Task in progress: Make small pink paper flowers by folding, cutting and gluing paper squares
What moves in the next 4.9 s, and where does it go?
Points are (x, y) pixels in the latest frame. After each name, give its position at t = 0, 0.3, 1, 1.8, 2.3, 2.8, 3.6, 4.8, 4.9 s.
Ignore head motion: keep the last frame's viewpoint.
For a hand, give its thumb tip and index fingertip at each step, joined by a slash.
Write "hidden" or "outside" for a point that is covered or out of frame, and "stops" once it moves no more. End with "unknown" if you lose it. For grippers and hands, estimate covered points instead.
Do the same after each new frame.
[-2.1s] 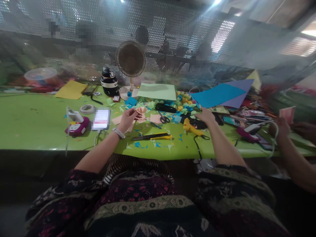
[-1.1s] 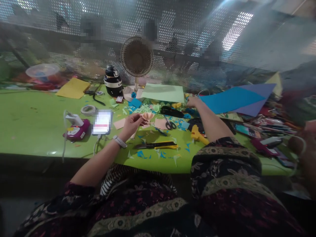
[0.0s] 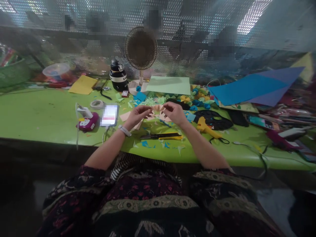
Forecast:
pink pleated paper flower: (157, 109) (159, 108) (153, 112) (148, 106) (149, 106) stops
left hand: (152, 111)/(151, 110) (152, 114)/(150, 112) (154, 112)/(152, 113) (146, 106)/(145, 109) stops
right hand: (160, 110)/(160, 110) (162, 109)/(163, 109) (155, 115)/(156, 113) (155, 125)/(153, 125) (155, 127)/(151, 123) (156, 122)/(153, 123) (161, 123)/(158, 123) stops

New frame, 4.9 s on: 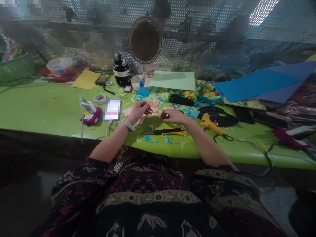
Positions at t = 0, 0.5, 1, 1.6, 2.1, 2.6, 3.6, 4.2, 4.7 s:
pink pleated paper flower: (153, 104) (153, 104) (154, 105) (156, 111) (156, 111) (157, 111) (156, 112) stops
left hand: (151, 103)/(150, 107) (150, 103)/(149, 107) (152, 104)/(150, 109) (153, 110)/(152, 114) (155, 111)/(153, 115) (154, 111)/(153, 115) (155, 112)/(153, 115) (154, 112)/(153, 116) (152, 116)/(154, 118)
right hand: (164, 120)/(161, 119) (163, 117)/(161, 118) (164, 108)/(161, 106) (161, 110)/(158, 111) (160, 109)/(158, 111) (159, 111)/(157, 111) (159, 112)/(157, 112) (159, 112)/(156, 112) (157, 119)/(156, 120)

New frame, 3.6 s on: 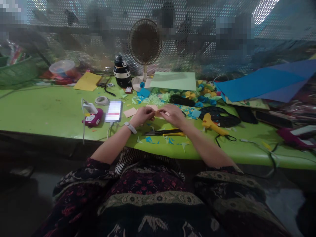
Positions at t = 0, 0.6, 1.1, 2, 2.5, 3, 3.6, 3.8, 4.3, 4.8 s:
pink pleated paper flower: (157, 113) (157, 113) (157, 116) (152, 103) (147, 98) (146, 96) (157, 105) (157, 106) (159, 107) (159, 111)
left hand: (156, 113)/(154, 116) (155, 113)/(154, 116) (153, 117)/(155, 119) (148, 103)/(147, 105) (145, 99)/(144, 102) (144, 97)/(142, 100) (156, 105)/(152, 107) (156, 106)/(153, 108) (156, 107)/(154, 108) (158, 110)/(155, 112)
right hand: (160, 112)/(157, 112) (159, 113)/(157, 113) (158, 119)/(157, 121) (166, 109)/(165, 110) (172, 105)/(170, 105) (175, 106)/(174, 106) (159, 110)/(157, 107) (161, 109)/(158, 108) (161, 110)/(159, 109) (164, 106)/(163, 107)

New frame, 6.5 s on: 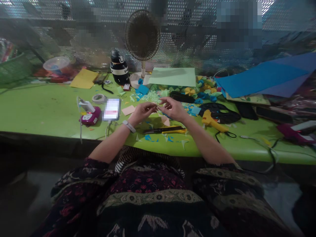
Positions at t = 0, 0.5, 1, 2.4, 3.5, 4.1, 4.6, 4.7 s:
pink pleated paper flower: (165, 121) (165, 121) (165, 121) (160, 109) (160, 104) (162, 101) (162, 105) (162, 110)
left hand: (157, 108)/(158, 108) (158, 108)/(158, 109) (164, 118)/(160, 118) (159, 108)/(160, 108) (156, 110)/(157, 97) (160, 110)/(160, 100) (157, 104)/(154, 106) (159, 105)/(156, 110)
right hand: (158, 108)/(157, 102) (157, 107)/(157, 107) (164, 100)/(165, 101) (163, 100)/(166, 100) (165, 97)/(168, 97) (167, 95)/(169, 96) stops

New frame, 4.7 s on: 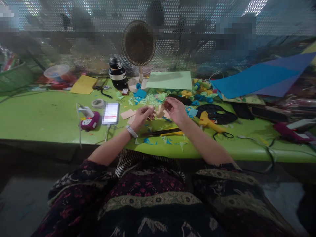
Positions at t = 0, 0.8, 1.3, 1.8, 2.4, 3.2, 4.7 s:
pink pleated paper flower: (159, 113) (163, 121) (159, 115) (156, 108) (155, 106) (157, 111) (158, 109)
left hand: (156, 108)/(154, 113) (163, 125)/(168, 118) (157, 119)/(157, 117) (153, 109)/(147, 108) (153, 109)/(147, 107) (156, 112)/(154, 114) (156, 111)/(154, 113)
right hand: (165, 98)/(168, 99) (166, 97)/(169, 97) (166, 97)/(169, 98) (159, 106)/(160, 106) (160, 104)/(161, 104) (159, 108)/(159, 108) (160, 105)/(161, 105)

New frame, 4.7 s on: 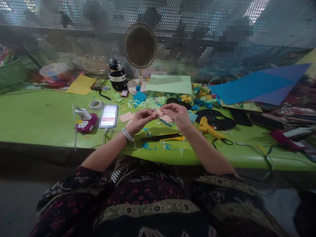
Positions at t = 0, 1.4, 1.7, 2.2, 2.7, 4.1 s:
pink pleated paper flower: (158, 113) (154, 100) (152, 103) (159, 112) (159, 111) (156, 110)
left hand: (157, 116)/(154, 117) (150, 107)/(150, 107) (150, 106)/(149, 107) (157, 115)/(157, 115) (158, 116)/(158, 116) (155, 110)/(152, 112)
right hand: (161, 110)/(161, 109) (156, 121)/(155, 121) (158, 127)/(156, 125) (158, 110)/(159, 105) (160, 107)/(160, 106) unknown

